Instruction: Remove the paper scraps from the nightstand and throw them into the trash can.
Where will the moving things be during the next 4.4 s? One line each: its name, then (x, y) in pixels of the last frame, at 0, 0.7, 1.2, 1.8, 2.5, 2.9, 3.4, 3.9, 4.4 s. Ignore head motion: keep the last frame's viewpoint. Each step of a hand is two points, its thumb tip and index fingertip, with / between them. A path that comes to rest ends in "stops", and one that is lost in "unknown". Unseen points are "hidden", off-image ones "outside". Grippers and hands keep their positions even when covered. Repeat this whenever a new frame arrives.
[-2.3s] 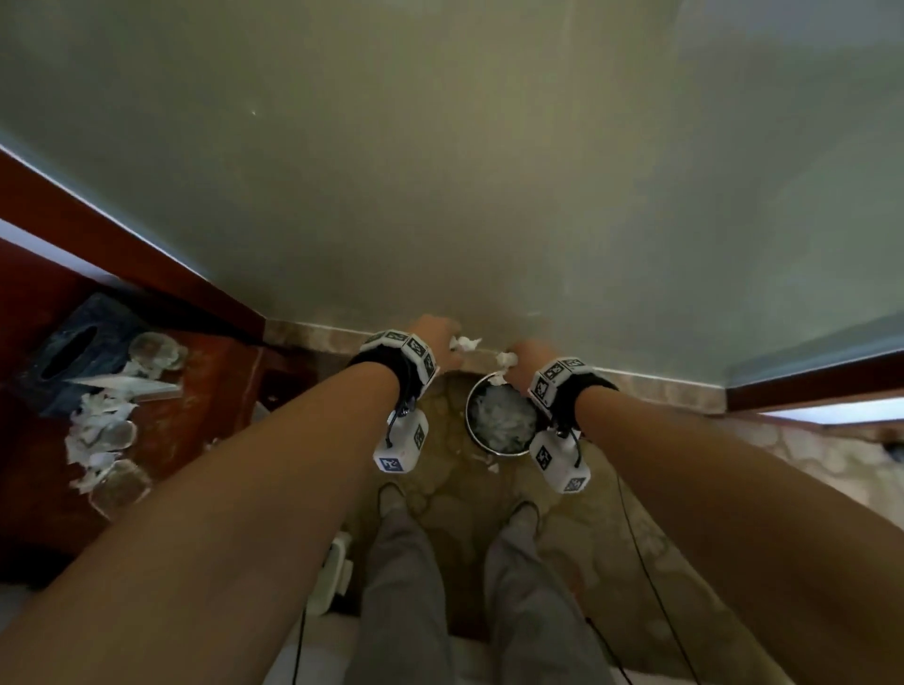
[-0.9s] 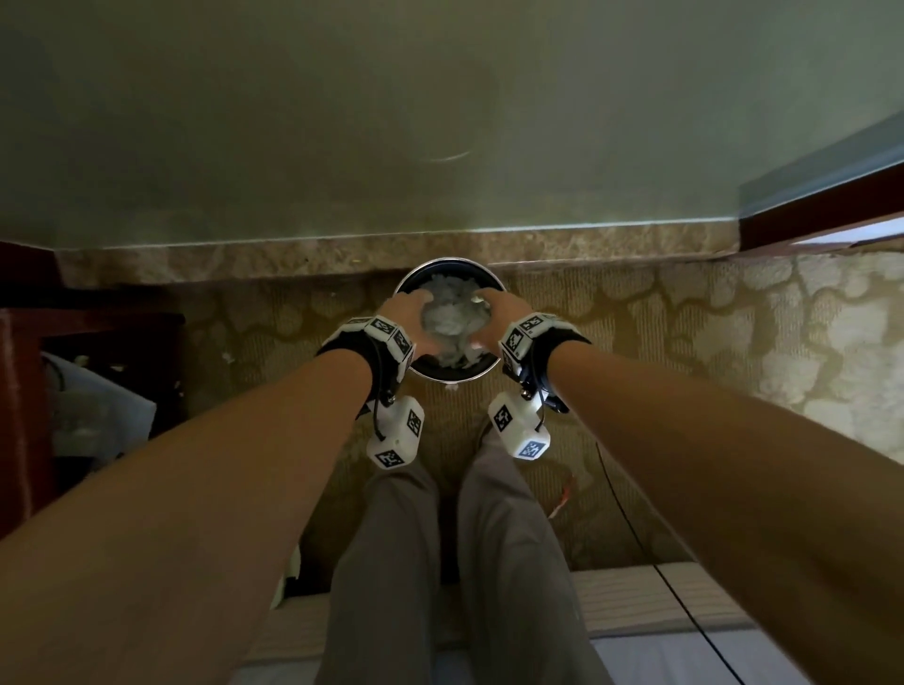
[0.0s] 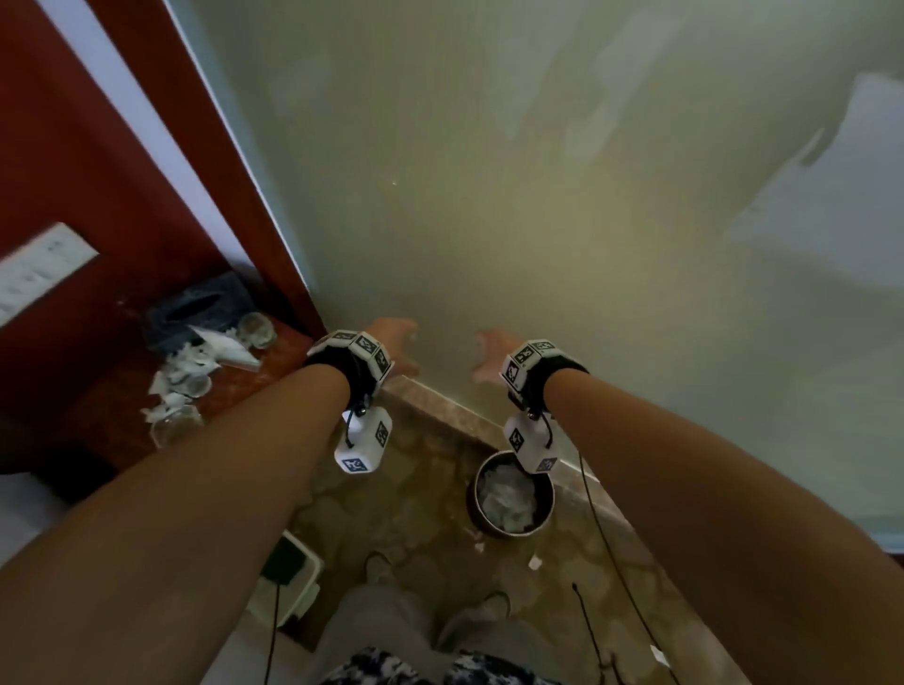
left hand: (417, 368)/(412, 327) (125, 313)/(116, 287) (91, 315)/(75, 304) (109, 358)/(100, 354) unknown
right hand: (477, 375)/(485, 347) (229, 290)/(222, 268) (188, 268)/(175, 260) (194, 296)/(194, 295) (217, 326)/(212, 321) (237, 333)/(218, 340) (218, 345)/(219, 348) (219, 337)/(190, 346) (222, 351)/(209, 359)

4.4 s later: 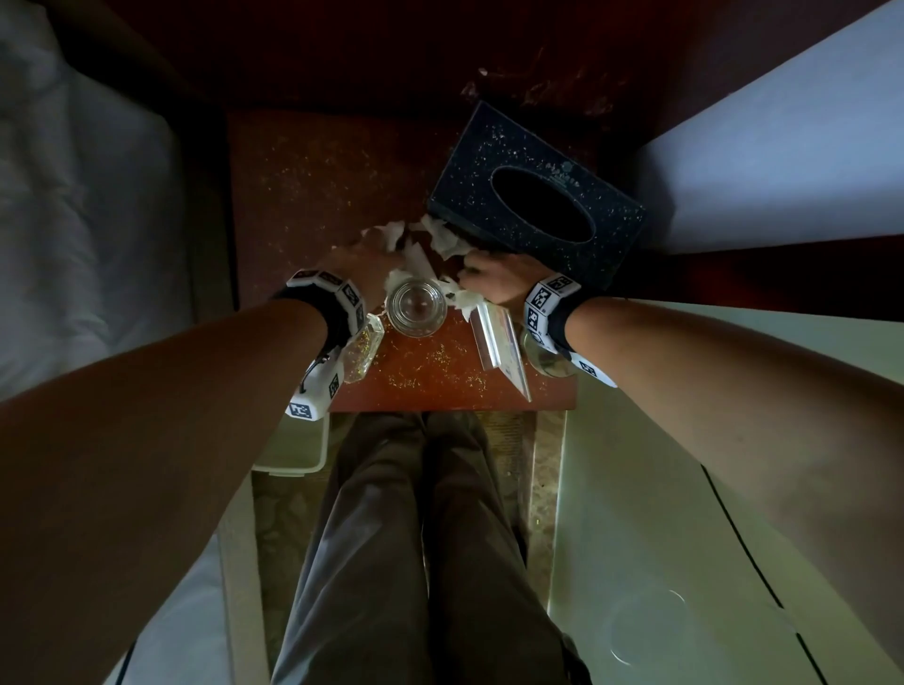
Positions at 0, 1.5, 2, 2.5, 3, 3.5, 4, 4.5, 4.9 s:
bunch of torn white paper scraps: (422, 251) (407, 228) (405, 244) (394, 233) (376, 224) (402, 230) (490, 232) (431, 233) (427, 233)
left hand: (381, 290)/(401, 259) (338, 290)/(318, 228) (342, 282)/(341, 253) (296, 263)/(288, 238) (314, 260)/(301, 235) (336, 246)/(334, 236) (407, 236)/(405, 214) (434, 243)/(432, 219) (431, 247)/(426, 223)
right hand: (490, 298)/(467, 282) (429, 255)/(416, 205) (427, 245)/(408, 217) (395, 242)/(393, 224) (382, 237)/(381, 223) (403, 246)/(406, 244) (504, 246)/(499, 246) (521, 293)/(512, 281) (512, 297)/(512, 291)

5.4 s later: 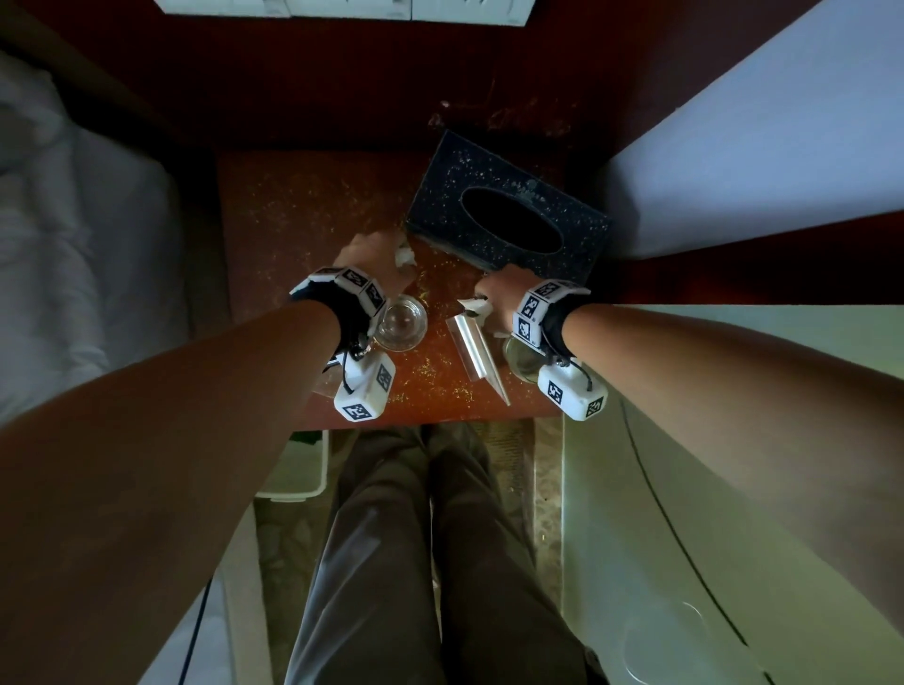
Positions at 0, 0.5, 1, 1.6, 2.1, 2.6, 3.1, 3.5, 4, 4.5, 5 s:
bunch of torn white paper scraps: (473, 306) (513, 282) (441, 263) (476, 291) (529, 278) (566, 416) outside outside outside (515, 648) (498, 633)
left hand: (410, 268)/(404, 248) (445, 269)/(447, 252) (438, 270)/(441, 251) (426, 276)/(429, 247) (440, 301)/(435, 291) (428, 530)/(437, 496) outside outside outside outside/(529, 668) outside/(544, 671)
right hand: (498, 320)/(493, 313) (527, 297)/(526, 299) (487, 297)/(485, 296) (507, 301)/(499, 296) (572, 312)/(566, 302) (606, 535)/(606, 488) outside outside outside outside outside

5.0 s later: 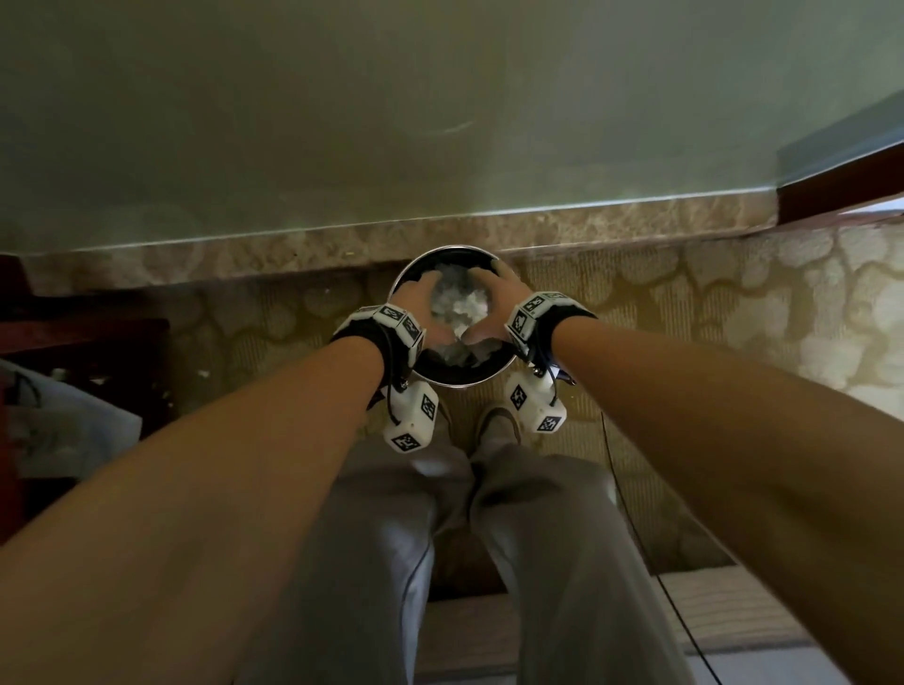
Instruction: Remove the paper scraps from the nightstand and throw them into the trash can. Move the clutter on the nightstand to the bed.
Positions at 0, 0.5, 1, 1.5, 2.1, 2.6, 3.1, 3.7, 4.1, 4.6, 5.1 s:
left hand: (456, 336)/(433, 272) (377, 361)/(340, 278) unknown
right hand: (464, 343)/(475, 268) (455, 327)/(462, 239) unknown

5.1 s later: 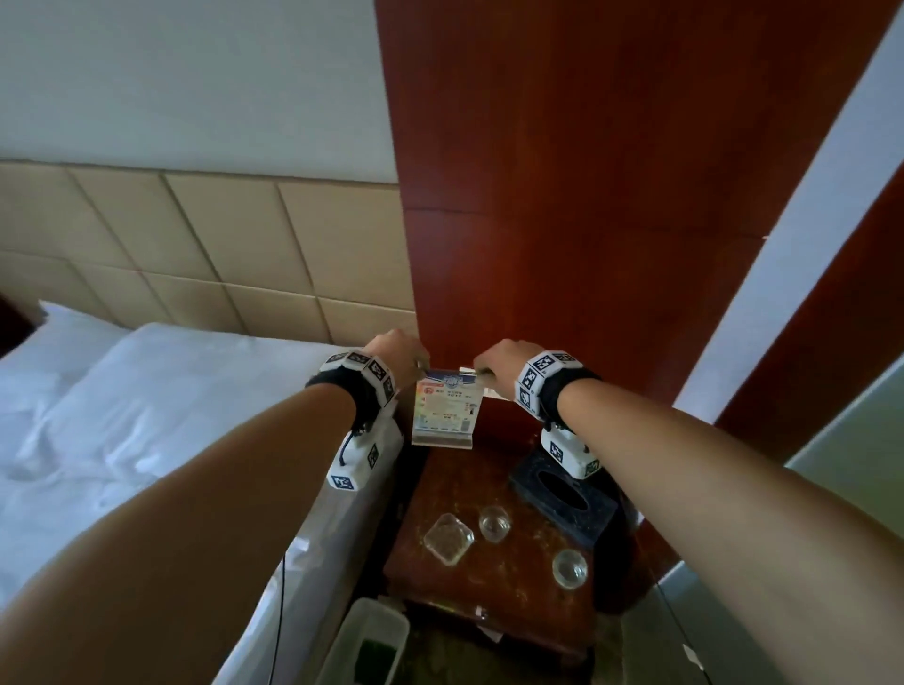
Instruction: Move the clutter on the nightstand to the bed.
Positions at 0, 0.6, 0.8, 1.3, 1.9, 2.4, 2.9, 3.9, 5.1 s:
acrylic sign stand with card: (446, 408) (181, 490) (92, 535) (28, 569) (88, 550) (119, 557) (126, 560) hidden hidden
left hand: (421, 370)/(427, 370) (113, 460)/(123, 467) (18, 506)/(32, 511) outside (45, 533)/(62, 537) (83, 539)/(99, 539) (93, 553)/(104, 540) (67, 549)/(90, 510) (451, 498)/(455, 485)
right hand: (481, 375)/(492, 386) (195, 450)/(213, 448) (104, 491)/(120, 493) (28, 535)/(29, 533) (86, 535)/(92, 530) (110, 545)/(124, 543) (113, 550)/(127, 544) (87, 545)/(105, 525) (506, 522)/(508, 517)

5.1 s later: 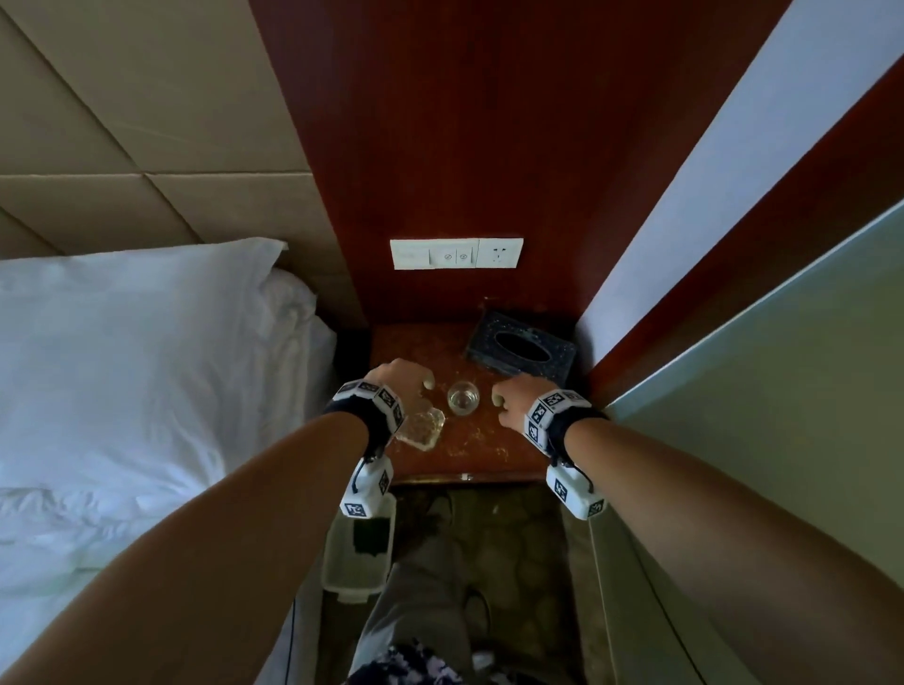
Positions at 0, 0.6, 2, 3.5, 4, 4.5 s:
clear drinking glass: (463, 397) (463, 397) (474, 347) outside outside outside
left hand: (433, 402)/(431, 386) (446, 380)/(452, 380) (468, 356)/(465, 344) outside outside outside
right hand: (500, 411)/(498, 403) (486, 391)/(485, 389) (485, 358)/(489, 348) outside outside outside

